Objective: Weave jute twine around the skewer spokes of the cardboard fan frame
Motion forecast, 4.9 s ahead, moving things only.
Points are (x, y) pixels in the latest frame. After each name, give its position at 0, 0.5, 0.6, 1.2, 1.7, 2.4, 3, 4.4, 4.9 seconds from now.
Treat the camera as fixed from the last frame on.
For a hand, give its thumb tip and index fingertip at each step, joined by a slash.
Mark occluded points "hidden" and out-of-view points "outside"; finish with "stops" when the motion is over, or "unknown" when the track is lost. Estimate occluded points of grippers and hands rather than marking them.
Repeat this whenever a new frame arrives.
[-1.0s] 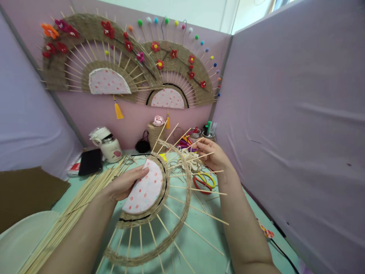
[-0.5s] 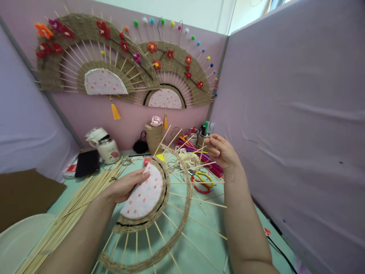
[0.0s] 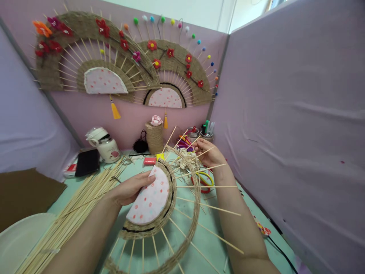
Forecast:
cardboard fan frame with skewer spokes: (165, 207) (170, 211) (170, 212) (169, 213) (164, 217) (164, 227) (167, 232) (163, 227) (161, 230)
strand of jute twine: (189, 147) (183, 149) (183, 150) (181, 150) (175, 152) (188, 148) (180, 149) (181, 150) (188, 145)
left hand: (158, 178)/(160, 177) (162, 182)/(167, 178) (162, 182)/(168, 179) (160, 179)/(164, 176) (166, 155)/(174, 152) (168, 165)/(177, 158) (172, 168)/(182, 161) (169, 170)/(172, 151) (171, 169)/(173, 159)
right hand: (196, 142)/(198, 141) (189, 147)/(190, 144) (186, 148)/(187, 146) (184, 148)/(185, 147) (180, 151)/(180, 149) (197, 141)/(198, 138) (191, 135)/(182, 141) (193, 148)/(187, 142) (195, 139)/(196, 138)

